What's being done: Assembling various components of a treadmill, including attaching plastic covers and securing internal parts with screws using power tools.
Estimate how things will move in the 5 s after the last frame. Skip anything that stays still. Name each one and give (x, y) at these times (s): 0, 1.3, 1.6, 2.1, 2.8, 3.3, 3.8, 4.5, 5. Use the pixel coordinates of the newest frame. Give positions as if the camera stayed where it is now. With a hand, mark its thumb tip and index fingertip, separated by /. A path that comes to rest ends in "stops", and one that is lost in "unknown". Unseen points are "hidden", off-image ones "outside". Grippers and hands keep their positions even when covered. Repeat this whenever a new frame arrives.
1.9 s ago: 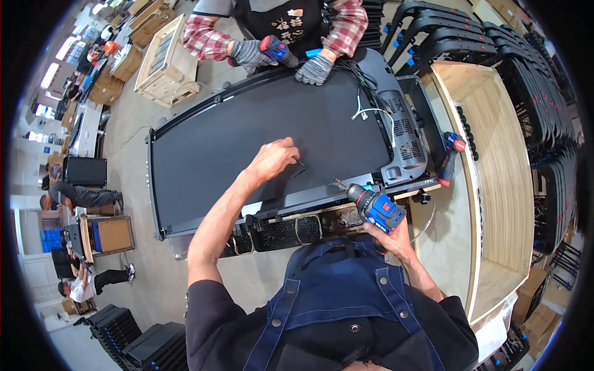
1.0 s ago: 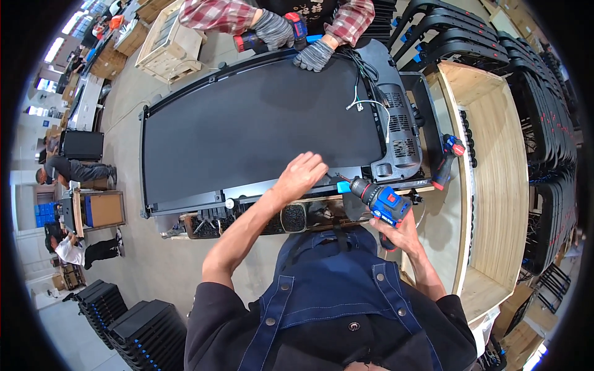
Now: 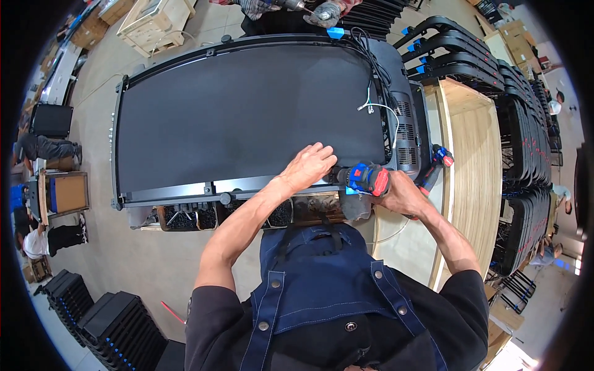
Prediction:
blue and red cordless drill: (365, 178) (373, 216) (365, 226) (350, 220) (359, 224) (374, 192) (371, 185) (371, 190) (361, 193)
small black screw: hidden hidden (278, 209) (296, 213) (313, 212) (341, 191) hidden hidden hidden
left hand: (328, 168)/(326, 165) (284, 217)/(283, 210) (281, 215)/(279, 214) (286, 213)/(290, 209) (305, 207)/(309, 211) (340, 192)/(352, 196) (340, 189)/(353, 194) (339, 194)/(352, 200) (244, 212)/(238, 204)
right hand: (376, 199)/(377, 186) (377, 232)/(376, 215) (367, 241)/(372, 227) (351, 241)/(350, 224) (354, 245)/(355, 230) (376, 213)/(379, 198) (382, 200)/(376, 185) (381, 202)/(378, 182) (381, 204)/(364, 179)

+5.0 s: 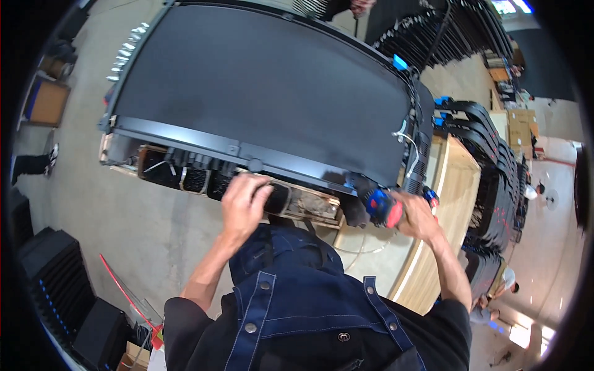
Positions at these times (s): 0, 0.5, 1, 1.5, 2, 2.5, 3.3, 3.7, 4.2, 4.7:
blue and red cordless drill: (381, 206) (304, 215) hidden hidden hidden hidden hidden hidden hidden hidden
assembled treadmill base with motor cover: (278, 93) (278, 93) (278, 90) (240, 107) (98, 152) (49, 136) (50, 117) (36, 125) hidden hidden
left hand: (271, 189)/(266, 179) (216, 164)/(220, 156) (217, 156)/(218, 152) (134, 263)/(87, 224) unknown
right hand: (395, 220)/(387, 195) (302, 225)/(314, 214) (273, 182)/(272, 182) (259, 108)/(255, 116) (137, 136)/(144, 141) (73, 159)/(79, 161) (42, 93)/(46, 95) unknown

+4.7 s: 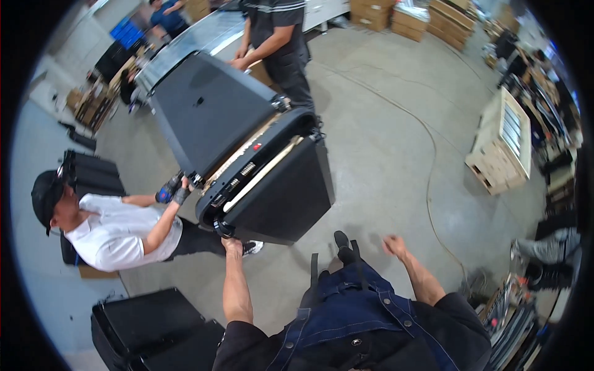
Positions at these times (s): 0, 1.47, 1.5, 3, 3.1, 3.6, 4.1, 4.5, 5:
assembled treadmill base with motor cover: (277, 190) hidden hidden outside stops
left hand: (221, 224)/(224, 220) outside outside outside outside (510, 358)/(515, 357) (520, 357)/(522, 356) (520, 357)/(522, 356) (515, 353)/(517, 351)
right hand: (385, 239)/(385, 244) outside outside outside outside unknown

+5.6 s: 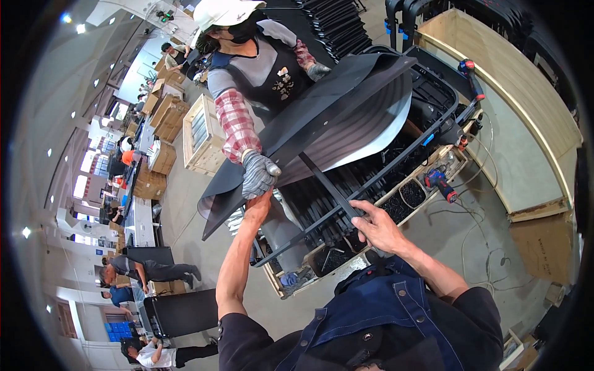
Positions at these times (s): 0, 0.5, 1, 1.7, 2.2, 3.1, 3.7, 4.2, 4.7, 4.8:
long black metal bar: (332, 191) (326, 183) (324, 183) (303, 164) hidden hidden hidden hidden hidden hidden
running board with black belt: (316, 134) (322, 126) (330, 142) (312, 139) (320, 152) (315, 162) (318, 167) (317, 165) (315, 157) (313, 164)
left hand: (269, 196)/(268, 187) (275, 201)/(274, 194) (278, 217)/(281, 206) (216, 198)/(225, 191) (258, 219)/(263, 217) (277, 243)/(285, 237) (287, 245)/(299, 245) (293, 232)/(299, 228) (256, 243)/(247, 247) (250, 245)/(243, 249)
right hand: (352, 222)/(349, 206) (348, 214)/(344, 199) (325, 190)/(324, 178) (313, 183)/(311, 172) (321, 181)/(320, 178) (427, 114)/(425, 111) (428, 128)/(425, 110) (436, 131)/(427, 109) (418, 97)/(421, 87) (411, 97)/(415, 95)

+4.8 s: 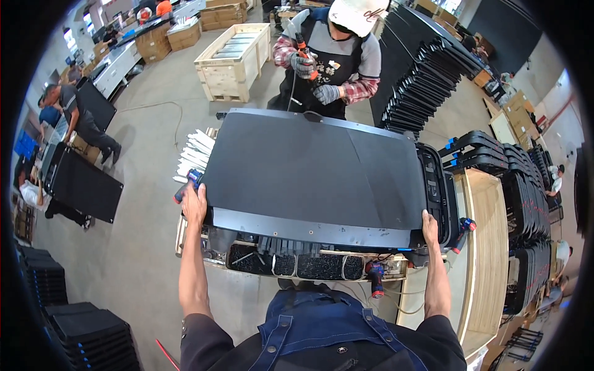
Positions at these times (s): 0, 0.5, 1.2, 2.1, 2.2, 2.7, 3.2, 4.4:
running board with black belt: (314, 174) (326, 182) (309, 181) stops
black pneumatic screwdriver with hose: hidden hidden (437, 258) (461, 284) (471, 293) (453, 307) (383, 252) (350, 212)
left hand: (205, 186)/(195, 182) (200, 181)/(198, 181) (289, 296)/(285, 297) (268, 275)/(267, 278) (260, 268)/(258, 267) (259, 262)/(260, 258) (321, 272)/(325, 268) (314, 224)/(327, 230)
right hand: (426, 214)/(429, 213) (426, 215)/(425, 220) (425, 265)/(426, 264) (468, 275)/(464, 276) (480, 286)/(473, 284) (465, 295)/(466, 282) (399, 237)/(398, 223) (326, 218)/(332, 198)

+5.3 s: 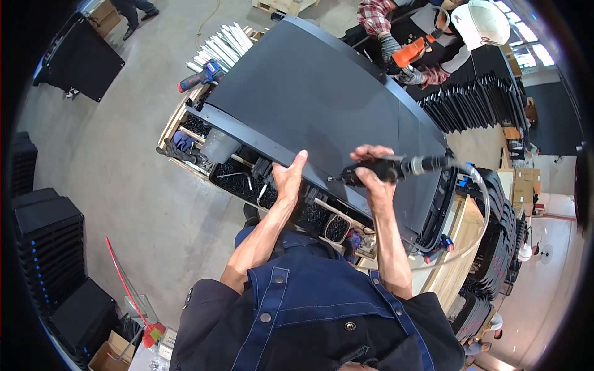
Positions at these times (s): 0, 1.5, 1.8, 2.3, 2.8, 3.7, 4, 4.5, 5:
black pneumatic screwdriver with hose: (382, 171) (366, 186) (366, 186) (366, 186) (366, 186) (366, 186) (366, 186) (364, 175) (359, 172)
silver socket wrench: (234, 174) (239, 193) (249, 234) (273, 239) (310, 266) (288, 251) (289, 233) (306, 208) (309, 203)
small nut: hidden hidden hidden (290, 211) (308, 224) hidden hidden hidden hidden
left hand: (304, 153)/(293, 146) (237, 203)/(243, 192) (253, 234)/(258, 222) (279, 217)/(275, 209) (303, 232)/(304, 216) (303, 218)/(299, 210) (308, 205)/(306, 207) (329, 182)/(325, 185) (325, 181)/(322, 177)
right hand: (356, 172)/(371, 152) (277, 209)/(276, 204) (280, 208)/(280, 205) (296, 211)/(294, 205) (316, 226)/(319, 220) (308, 222)/(306, 216) (347, 211)/(353, 201) (351, 183)/(369, 158) (349, 183)/(359, 161)

